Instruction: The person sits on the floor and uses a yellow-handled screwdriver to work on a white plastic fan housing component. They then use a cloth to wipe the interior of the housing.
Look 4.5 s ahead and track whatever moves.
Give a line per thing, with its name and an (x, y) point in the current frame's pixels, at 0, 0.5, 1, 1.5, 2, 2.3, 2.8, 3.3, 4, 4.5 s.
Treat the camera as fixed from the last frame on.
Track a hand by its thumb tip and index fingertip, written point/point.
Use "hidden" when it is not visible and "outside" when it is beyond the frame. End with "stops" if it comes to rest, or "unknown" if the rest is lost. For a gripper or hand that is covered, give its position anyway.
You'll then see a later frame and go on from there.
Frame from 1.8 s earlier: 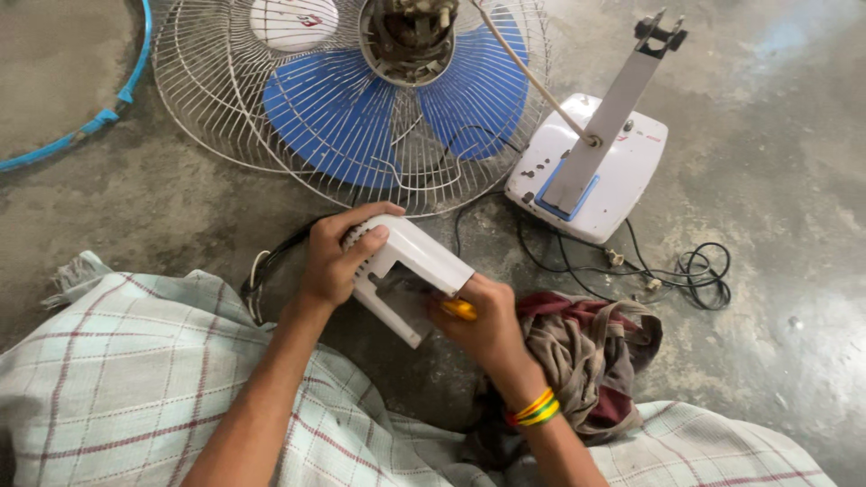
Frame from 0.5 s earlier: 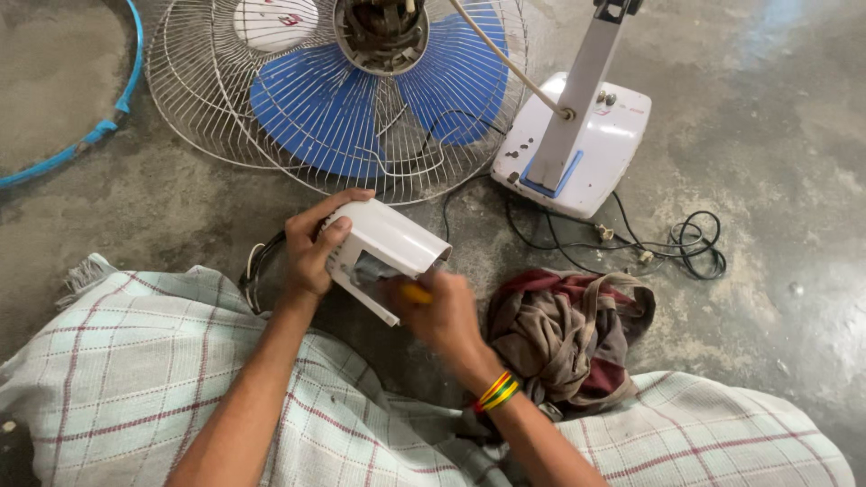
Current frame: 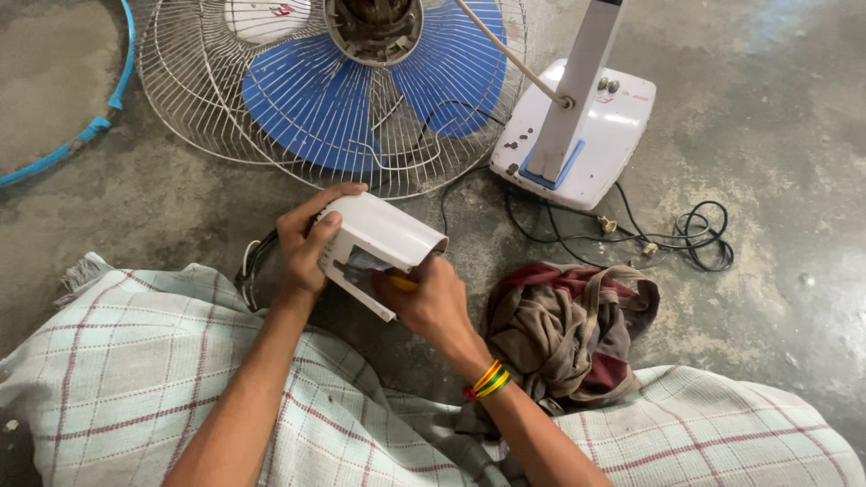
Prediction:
yellow-handled screwdriver: (401, 283) (398, 277) (409, 271) (416, 272) (424, 271) (406, 279) (401, 282) (408, 277) (398, 279) (404, 275)

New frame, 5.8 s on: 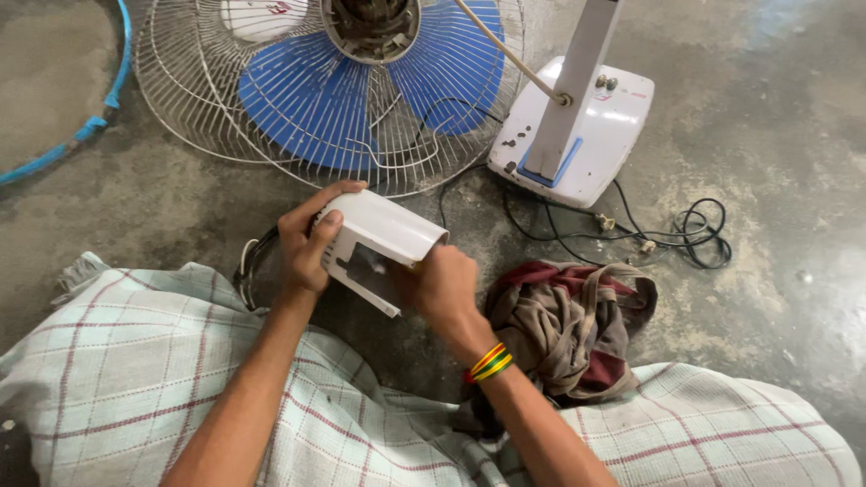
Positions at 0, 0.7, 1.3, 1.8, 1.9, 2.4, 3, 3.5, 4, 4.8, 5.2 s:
yellow-handled screwdriver: (414, 268) (414, 267) (406, 275) (410, 281) (417, 279) (415, 279) (403, 276) (399, 280) (395, 278) (394, 279) (420, 273)
right hand: (388, 260)/(400, 252) (384, 262)/(393, 250) (386, 271)/(397, 243) (387, 277)/(401, 253) (389, 279)/(402, 257) (384, 286)/(403, 263) (390, 277)/(414, 279) (384, 269)/(410, 269) (375, 264)/(394, 251) (372, 270)/(393, 249) (391, 273)/(412, 259)

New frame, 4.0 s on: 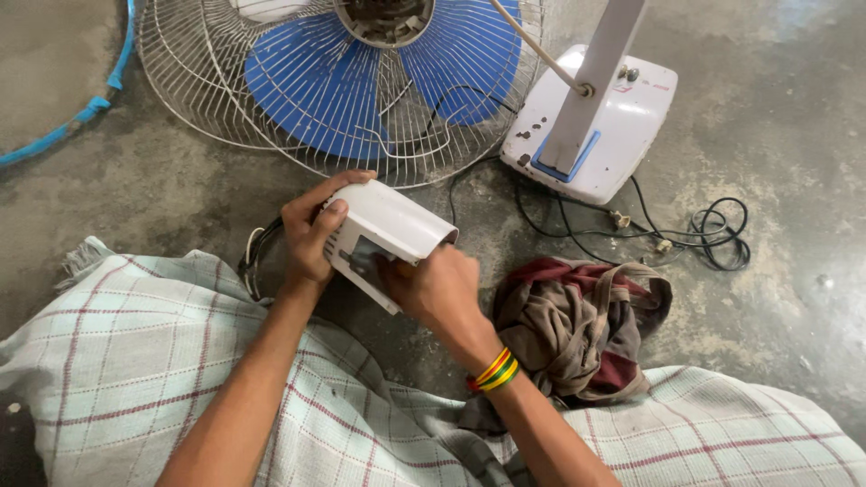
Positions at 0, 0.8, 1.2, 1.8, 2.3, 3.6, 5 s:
yellow-handled screwdriver: (402, 271) (388, 263) (406, 260) (380, 267) (370, 268) (398, 268) (413, 257)
right hand: (382, 256)/(401, 243) (379, 262)/(399, 241) (398, 266)/(419, 251) (398, 270)/(422, 261) (392, 264)/(416, 257) (398, 275)/(410, 265) (394, 264)/(406, 248)

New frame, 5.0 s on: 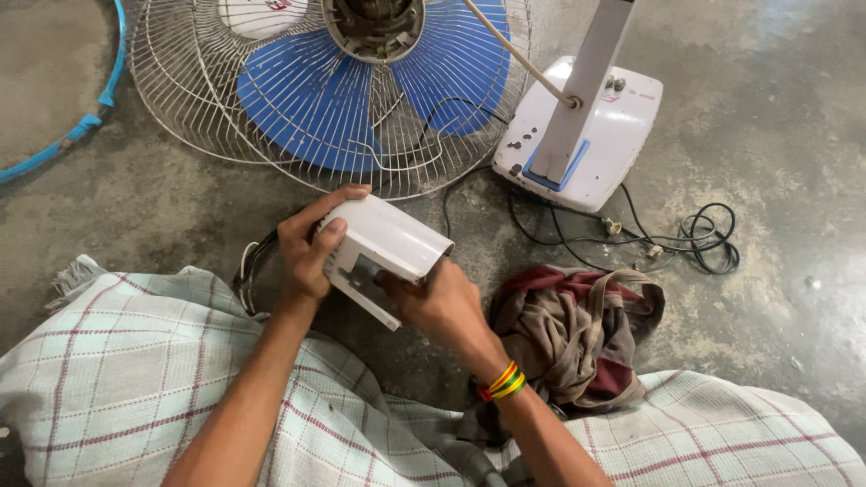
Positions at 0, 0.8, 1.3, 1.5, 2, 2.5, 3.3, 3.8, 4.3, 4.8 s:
white plastic fan motor housing: (383, 246) (378, 243) (377, 246) (379, 244) (376, 246) (371, 246) (383, 254) (375, 262) (378, 270) (370, 249)
yellow-handled screwdriver: (410, 288) (480, 276) (468, 230) stops
brown and maroon cloth: (575, 338) (575, 338) (575, 338) (569, 357) (499, 341) (441, 356) (436, 356) (421, 378) (445, 379) (432, 379)
left hand: (335, 227)/(356, 190) (330, 215)/(351, 183) (330, 216)/(351, 186) (329, 212)/(347, 181) (322, 214)/(348, 184) (308, 210)/(352, 188) (333, 221)/(358, 193) (329, 228)/(358, 202) (334, 234)/(363, 207) (312, 219)/(345, 198)
right hand: (385, 279)/(398, 261) (453, 280)/(473, 289) (550, 245)/(549, 212) (554, 290)/(557, 277) (502, 274)/(491, 268) (399, 282)/(383, 264) (391, 293)/(362, 273) (390, 313)/(382, 303) (429, 333)/(416, 315) (445, 329)/(405, 306)

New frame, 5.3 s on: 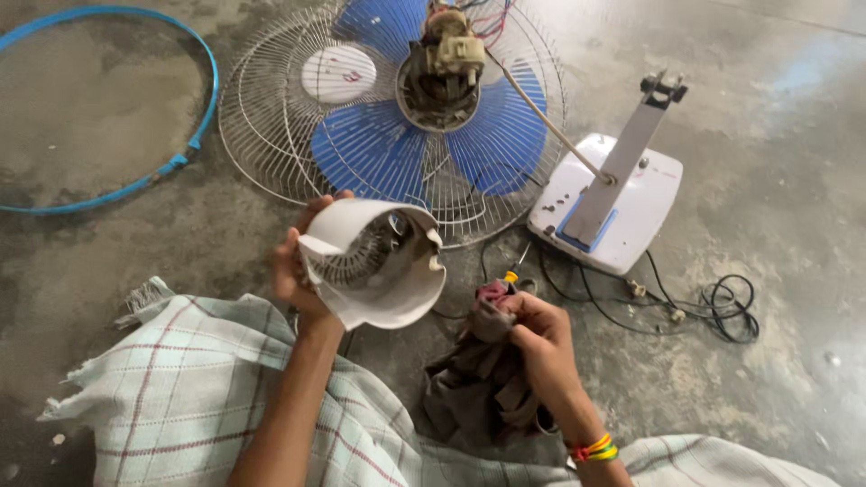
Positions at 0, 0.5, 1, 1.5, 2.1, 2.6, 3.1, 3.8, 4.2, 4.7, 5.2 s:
white plastic fan motor housing: (375, 262) (351, 247) (354, 233) (377, 248) (402, 278) (414, 270) (409, 253) (372, 238) (371, 242) (361, 230) (335, 226)
brown and maroon cloth: (484, 379) (479, 357) (391, 328) (397, 364) (402, 375) (412, 377) (501, 321) (461, 293) (438, 301) (482, 399) (435, 410)
left hand: (286, 232)/(328, 198) (280, 231)/(329, 199) (300, 228)/(345, 199) (310, 243)/(355, 211) (352, 259)/(383, 232) (349, 249)/(384, 223) (348, 224)/(393, 213) (358, 311)/(321, 235) (313, 229)/(357, 209) (280, 229)/(348, 195) (263, 227)/(320, 192)
right hand: (507, 333)/(500, 321) (532, 301)/(517, 286) (426, 246)/(399, 236) (329, 316)/(344, 296) (373, 347)/(374, 298) (379, 313)/(395, 276) (385, 328)/(372, 281) (370, 333)/(357, 300) (447, 306)/(447, 279) (550, 419)/(529, 369) (492, 278)/(518, 286)

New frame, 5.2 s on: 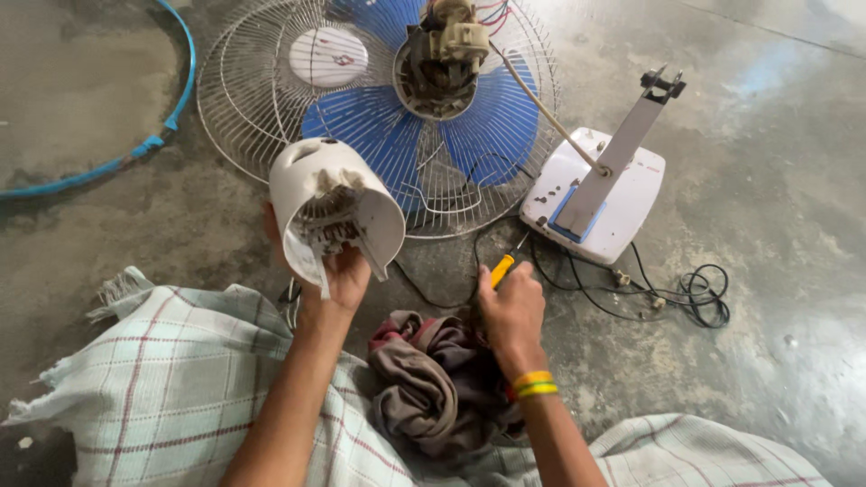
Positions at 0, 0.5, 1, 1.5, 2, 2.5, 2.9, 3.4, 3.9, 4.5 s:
white plastic fan motor housing: (334, 210) (345, 205) (353, 202) (377, 203) (385, 211) (385, 210) (398, 224) (427, 265) (438, 271) (428, 267)
yellow-handled screwdriver: (503, 268) (382, 302) (363, 264) (373, 269) (383, 277) (386, 270) (408, 284) (434, 300) (459, 316) (466, 326)
left hand: (260, 209)/(319, 175) (271, 203)/(329, 170) (274, 196)/(328, 169) (304, 194)/(347, 181) (317, 193)/(358, 181) (322, 199)/(371, 185) (330, 207)/(371, 201) (387, 315)/(416, 221) (409, 337)/(416, 227) (411, 330)/(401, 236)
right hand: (486, 265)/(510, 273) (385, 327)/(396, 292) (381, 290)/(372, 246) (365, 271)/(372, 259) (366, 266)/(379, 256) (376, 261)/(385, 258) (391, 274)/(412, 279) (424, 310)/(419, 291) (443, 314)/(453, 303) (443, 322)/(447, 314)

